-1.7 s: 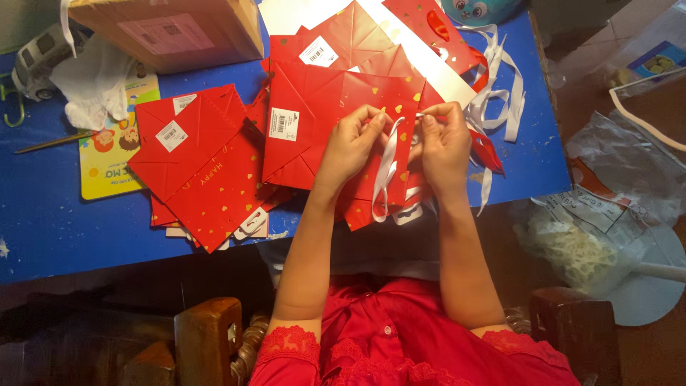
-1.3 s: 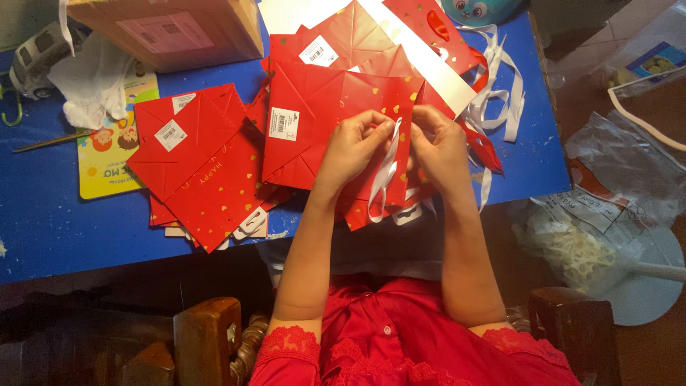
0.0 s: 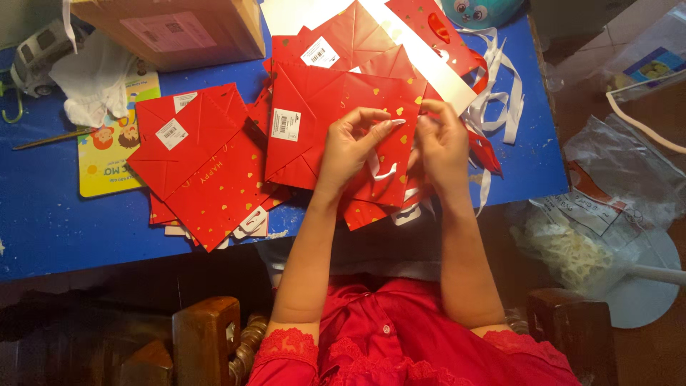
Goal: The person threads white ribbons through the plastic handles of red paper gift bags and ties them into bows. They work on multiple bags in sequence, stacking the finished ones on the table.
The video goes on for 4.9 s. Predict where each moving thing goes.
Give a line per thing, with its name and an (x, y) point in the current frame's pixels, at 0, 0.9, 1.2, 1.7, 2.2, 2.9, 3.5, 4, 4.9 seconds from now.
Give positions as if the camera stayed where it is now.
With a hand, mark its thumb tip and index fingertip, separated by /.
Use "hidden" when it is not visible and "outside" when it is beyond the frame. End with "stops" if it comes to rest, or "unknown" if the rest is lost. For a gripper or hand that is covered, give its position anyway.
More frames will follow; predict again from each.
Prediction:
white ribbon: (377, 161) (373, 112) (374, 108) (354, 130) (365, 131) (371, 132) (382, 130) (381, 140) (394, 135)
left hand: (389, 125)/(390, 118) (360, 134)/(352, 87) (377, 133)/(353, 83) (347, 122)/(337, 96) (358, 126)/(355, 104) (391, 132)/(375, 112) (389, 125)/(385, 108) (405, 148)/(404, 123) (408, 150)/(399, 114)
right hand: (419, 113)/(415, 102) (413, 120)/(405, 117) (414, 118)/(407, 114) (417, 118)/(410, 116) (441, 113)/(435, 108) (415, 122)/(412, 108) (420, 119)/(415, 119) (414, 123)/(409, 116) (417, 121)/(414, 117)

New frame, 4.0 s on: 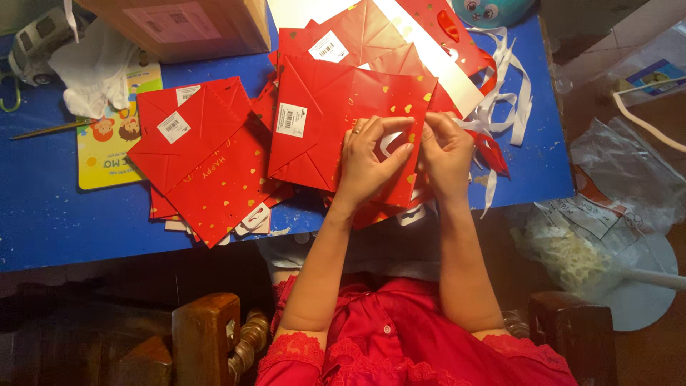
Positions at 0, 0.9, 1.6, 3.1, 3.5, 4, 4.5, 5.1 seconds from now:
red paper gift bag: (349, 131) (351, 131) (351, 134) (376, 108) (364, 111) (336, 83) stops
red paper gift bag: (202, 166) (202, 166) (202, 166) (202, 166) (202, 166) (213, 166) (207, 163) (375, 116)
white ribbon: (387, 139) (400, 135) (409, 140) (415, 147) (426, 147) (409, 137) (409, 137) hidden
left hand: (411, 148)/(410, 122) (413, 150)/(405, 113) (424, 166)/(408, 107) (351, 189)/(340, 174) (406, 176)/(358, 146) (310, 191)/(263, 160) (255, 177)/(251, 177) (428, 165)/(419, 150)
right hand: (419, 122)/(414, 115) (423, 120)/(420, 117) (454, 114)/(449, 106) (433, 140)/(429, 143) (449, 156)/(487, 113) (383, 174)/(405, 133) (374, 185)/(374, 158) (433, 181)/(464, 140)

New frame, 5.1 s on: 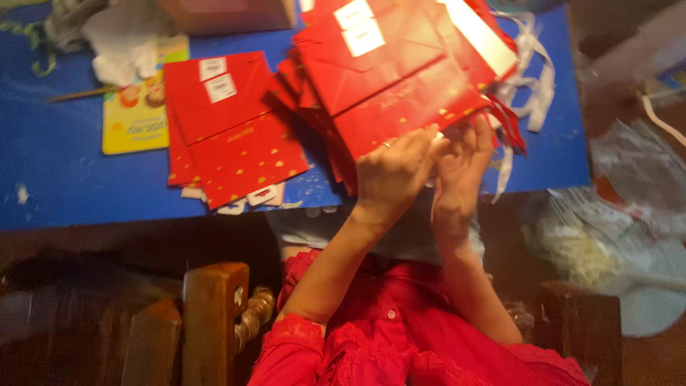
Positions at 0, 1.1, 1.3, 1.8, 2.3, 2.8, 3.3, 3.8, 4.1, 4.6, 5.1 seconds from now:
red paper gift bag: (394, 86) (404, 95) (411, 86) (409, 89) (409, 89) (405, 90) (405, 94) stops
white ribbon: hidden (527, 104) (489, 129) (427, 163) (459, 160) (503, 184) (460, 159) (443, 151) (433, 146) (418, 139) (405, 131)
left hand: (442, 144)/(434, 129) (462, 184)/(459, 137) (473, 175)/(475, 148) (408, 134)/(422, 129) (434, 148)/(437, 137) (435, 181)/(427, 131) (416, 145)/(420, 132) (423, 144)/(423, 128) (427, 144)/(423, 140) (421, 146)/(425, 130) (410, 125)/(407, 127)
right hand: (447, 159)/(481, 121) (522, 112)/(529, 116) (486, 147)/(488, 141) (449, 196)/(464, 153) (474, 157)/(482, 149) (566, 172)/(568, 164) (442, 148)/(448, 143) (438, 152)/(445, 150) (440, 155)/(448, 146) (442, 158)/(443, 135) (441, 164)/(443, 137)

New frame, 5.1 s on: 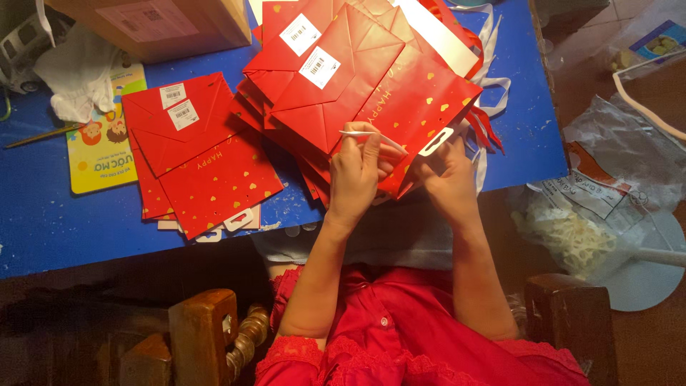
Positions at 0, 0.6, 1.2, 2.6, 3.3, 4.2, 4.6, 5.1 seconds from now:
white ribbon: (377, 138) (382, 132) (399, 126) (380, 104) (404, 100) (367, 138) (298, 149) (304, 156)
left hand: (381, 133)/(380, 134) (398, 147)/(390, 144) (408, 161)/(404, 152) (386, 136)/(383, 138) (394, 142)/(389, 145) (365, 147)/(364, 145) (273, 135)/(293, 120) (192, 150)/(185, 130)

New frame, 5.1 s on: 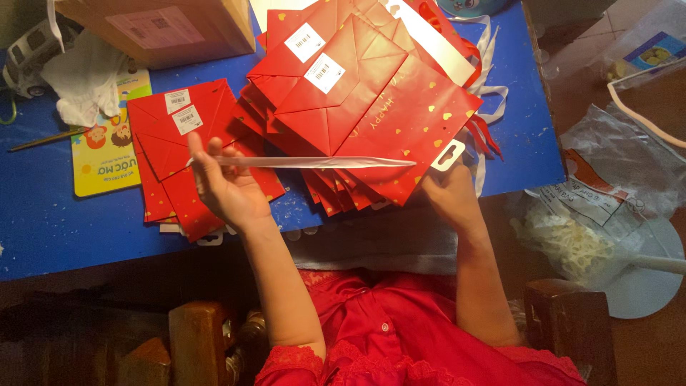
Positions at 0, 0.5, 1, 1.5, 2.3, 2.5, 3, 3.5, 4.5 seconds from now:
red paper gift bag: (376, 109) (376, 110) (375, 112) (373, 112) (368, 120) (369, 123) (358, 134) (358, 137) (350, 136)
white ribbon: (305, 162) (354, 199) (342, 181) (346, 185) (346, 185) (349, 185) (378, 192) (373, 196) (386, 199)
left hand: (195, 154)/(188, 135) (354, 113)/(360, 99) (427, 130)/(437, 119) (430, 137)/(429, 127) (431, 139)/(430, 125) (444, 153)/(441, 121) (414, 131)/(419, 112) (398, 125)/(404, 115) (439, 159)/(401, 109)
right hand: (420, 169)/(423, 149) (423, 163)/(430, 130) (417, 158)/(440, 114) (427, 151)/(439, 120) (428, 152)/(436, 124) (429, 144)/(434, 126) (426, 131)/(419, 124) (437, 120)/(436, 118) (418, 124)/(420, 105)

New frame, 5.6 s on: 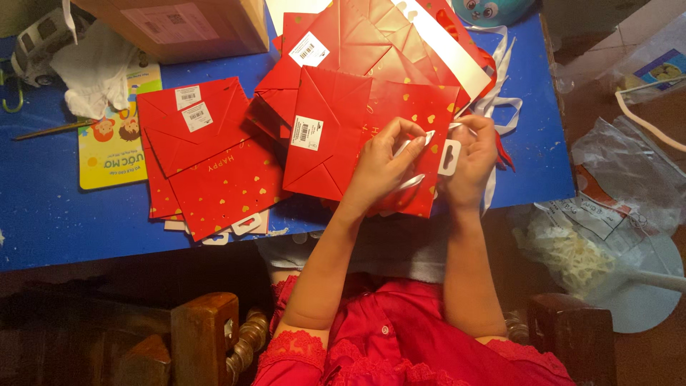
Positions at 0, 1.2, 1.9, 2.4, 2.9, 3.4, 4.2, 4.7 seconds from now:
white ribbon: (412, 172) (401, 147) (412, 140) (436, 152) (419, 137) (411, 141) (412, 174) (394, 139)
left hand: (423, 139)/(420, 138) (412, 133)/(411, 129) (400, 138)/(408, 119) (430, 184)/(436, 177) (405, 152)/(399, 140) (403, 150)/(401, 124) (391, 222)/(394, 199) (402, 172)/(408, 165)
right hand: (455, 128)/(455, 125) (444, 132)/(442, 128) (457, 117)/(448, 121) (456, 117)/(446, 125) (461, 118)/(450, 127) (426, 151)/(465, 105) (440, 172)/(447, 168) (428, 182)/(427, 169)

